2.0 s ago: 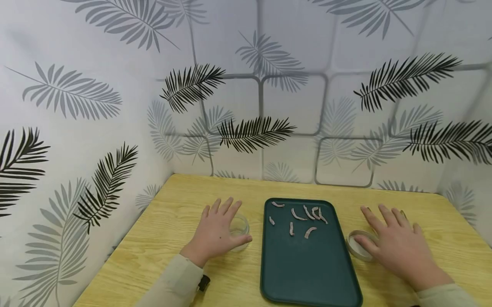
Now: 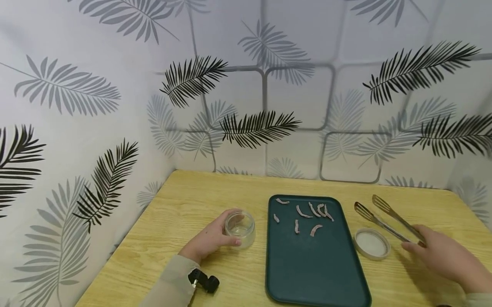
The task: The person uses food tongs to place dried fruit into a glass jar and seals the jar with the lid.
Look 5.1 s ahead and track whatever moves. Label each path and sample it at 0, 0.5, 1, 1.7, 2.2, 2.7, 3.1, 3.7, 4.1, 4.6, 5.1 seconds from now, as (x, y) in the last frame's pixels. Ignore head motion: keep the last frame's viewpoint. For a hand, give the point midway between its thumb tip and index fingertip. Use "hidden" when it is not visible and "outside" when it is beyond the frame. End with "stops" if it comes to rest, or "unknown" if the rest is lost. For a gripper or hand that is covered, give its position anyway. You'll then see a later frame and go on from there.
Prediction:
metal food tongs: (395, 226) (368, 221) (355, 220) (355, 222) (358, 218) (340, 217) (316, 221) (289, 223) (278, 223) (280, 221) (298, 215)
dried fruit strip: (328, 213) (328, 213) (328, 213) (327, 210) (324, 200) (305, 203) (279, 202) (251, 207) (240, 209) hidden hidden
right hand: (393, 228) (368, 223) (355, 224) (354, 224) (359, 219) (345, 220) (326, 223) (299, 222) (287, 222) (288, 221) (303, 217)

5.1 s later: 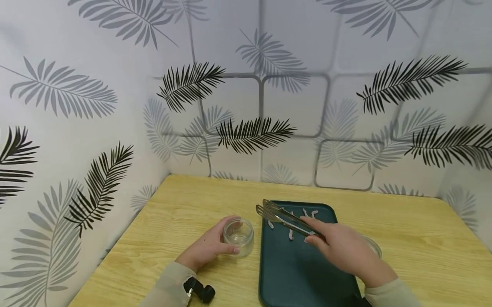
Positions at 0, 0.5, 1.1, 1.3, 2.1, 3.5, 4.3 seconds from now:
metal food tongs: (292, 221) (312, 217) (339, 221) (341, 221) (344, 224) (277, 231) (297, 219)
dried fruit strip: (314, 213) (314, 213) (314, 213) (314, 213) (320, 210) (243, 218) hidden
right hand: (297, 223) (318, 220) (338, 222) (340, 225) (343, 224) (285, 230) (300, 219)

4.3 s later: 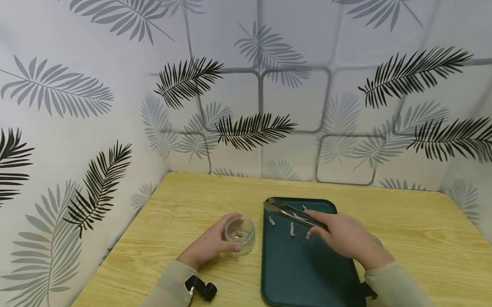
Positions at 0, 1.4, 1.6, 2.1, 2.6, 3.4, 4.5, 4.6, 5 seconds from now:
metal food tongs: (298, 216) (299, 213) (294, 214) (278, 230) (278, 230) (306, 212) (330, 217) stops
dried fruit strip: (275, 206) (272, 201) (264, 200) (245, 218) (240, 232) hidden hidden hidden hidden
right hand: (301, 216) (304, 213) (301, 216) (286, 229) (285, 228) (311, 213) (330, 217) stops

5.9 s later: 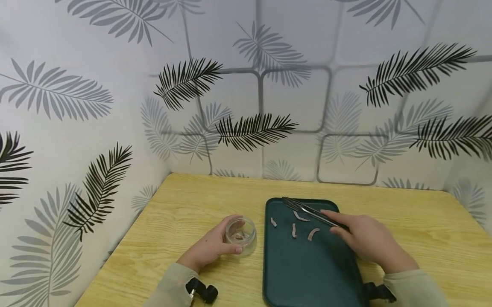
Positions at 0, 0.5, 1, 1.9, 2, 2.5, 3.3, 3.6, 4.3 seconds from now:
metal food tongs: (315, 214) (295, 219) (280, 228) (275, 236) (275, 235) (282, 227) (310, 218) (322, 217) (329, 225)
dried fruit strip: (288, 202) (266, 207) (247, 218) (240, 231) hidden hidden hidden hidden hidden
right hand: (318, 216) (303, 221) (290, 229) (283, 236) (283, 235) (291, 228) (313, 221) (323, 218) (332, 227)

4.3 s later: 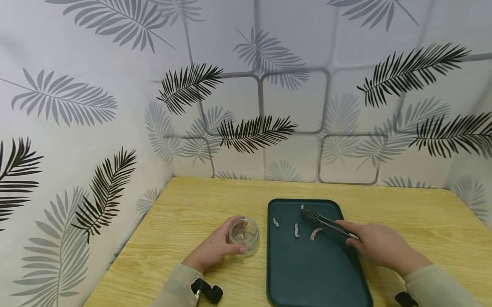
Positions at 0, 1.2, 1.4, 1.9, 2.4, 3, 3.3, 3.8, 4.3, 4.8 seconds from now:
metal food tongs: (331, 224) (291, 231) (281, 235) (276, 239) (297, 222) (304, 231) (300, 229) (302, 229) (302, 224) (284, 232)
dried fruit strip: (304, 211) (257, 219) (245, 224) (244, 233) hidden hidden hidden hidden hidden hidden
short dried fruit strip: (276, 223) (276, 223) (276, 223) (276, 223) (276, 223) (276, 223) (276, 223) (276, 220) (273, 210) (250, 220)
right hand: (334, 226) (302, 234) (293, 236) (286, 238) (303, 223) (312, 231) (309, 231) (308, 229) (310, 225) (296, 233)

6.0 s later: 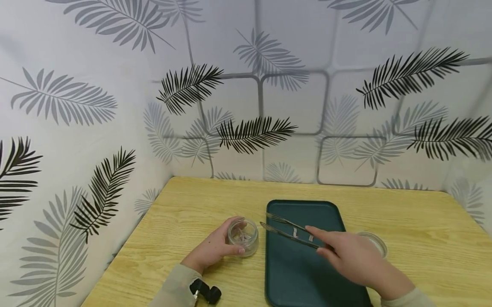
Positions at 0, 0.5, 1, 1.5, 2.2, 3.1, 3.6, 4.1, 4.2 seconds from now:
metal food tongs: (295, 232) (309, 233) (318, 236) (317, 239) (316, 238) (297, 232) (279, 233) stops
dried fruit strip: (295, 232) (295, 232) (295, 232) (295, 232) (291, 229) (266, 220) (245, 226) (243, 235) hidden
right hand: (305, 233) (318, 234) (326, 237) (325, 239) (324, 240) (307, 234) (287, 234) stops

